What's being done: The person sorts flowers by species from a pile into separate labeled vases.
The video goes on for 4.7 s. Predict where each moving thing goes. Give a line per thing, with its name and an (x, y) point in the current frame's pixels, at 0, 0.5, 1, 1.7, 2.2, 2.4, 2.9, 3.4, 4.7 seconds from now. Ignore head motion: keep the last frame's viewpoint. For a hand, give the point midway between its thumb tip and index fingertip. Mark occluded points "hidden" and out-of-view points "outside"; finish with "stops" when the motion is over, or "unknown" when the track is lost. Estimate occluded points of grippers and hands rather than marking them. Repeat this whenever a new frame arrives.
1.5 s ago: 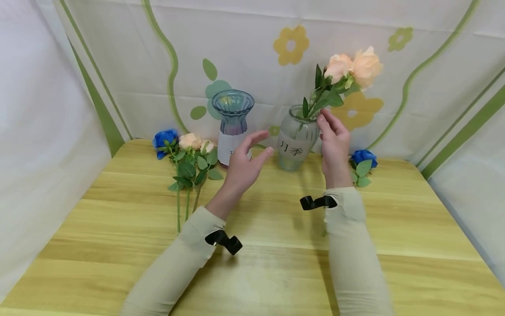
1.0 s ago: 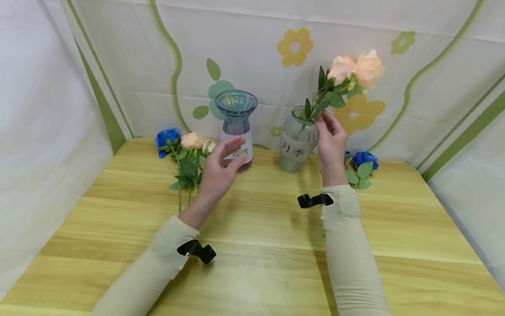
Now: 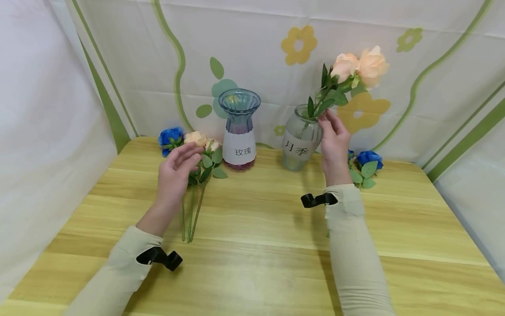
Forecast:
peach rose: (207, 172) (207, 172) (207, 172) (205, 174) (204, 172) (203, 170) (201, 164) (198, 150) (207, 115)
left hand: (196, 148) (185, 151) (198, 172) (203, 182) (202, 181) (200, 180) (196, 169) (194, 158) (201, 123)

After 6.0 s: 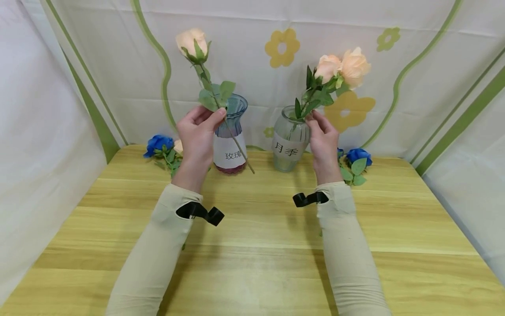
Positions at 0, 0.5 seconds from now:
peach rose: (213, 93) (220, 75)
left hand: (220, 102) (230, 85)

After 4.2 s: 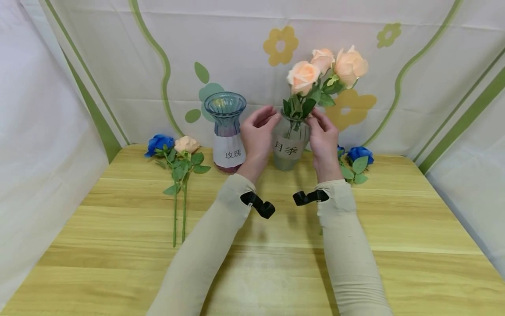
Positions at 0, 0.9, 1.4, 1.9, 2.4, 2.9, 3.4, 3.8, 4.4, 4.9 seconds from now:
left hand: (276, 108) (259, 126) (246, 132) (233, 137) (209, 138) (186, 145) (175, 151) (177, 153) (177, 159) (181, 171)

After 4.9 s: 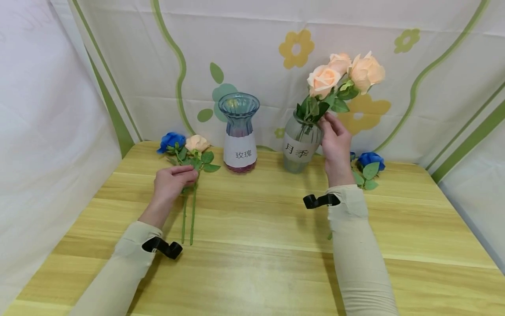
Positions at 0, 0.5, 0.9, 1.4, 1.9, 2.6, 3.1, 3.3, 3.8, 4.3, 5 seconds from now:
peach rose: (196, 173) (196, 173) (196, 173) (196, 173) (196, 173) (202, 173) (202, 173) (202, 174) (202, 173) (204, 170) (204, 150)
left hand: (193, 169) (193, 172) (194, 171) (197, 172) (197, 178) (198, 182) (199, 182) (199, 180) (197, 174) (200, 171) (198, 157)

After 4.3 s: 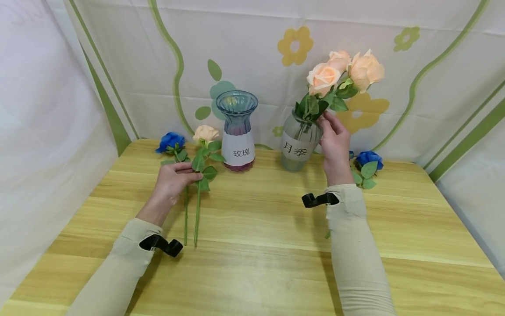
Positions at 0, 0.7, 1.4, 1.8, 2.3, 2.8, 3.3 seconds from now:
peach rose: (200, 170) (198, 150) (183, 127) (186, 117) (187, 106) (188, 96) (186, 84)
left hand: (197, 170) (196, 156) (186, 137) (190, 128) (194, 118) (198, 106) (202, 92)

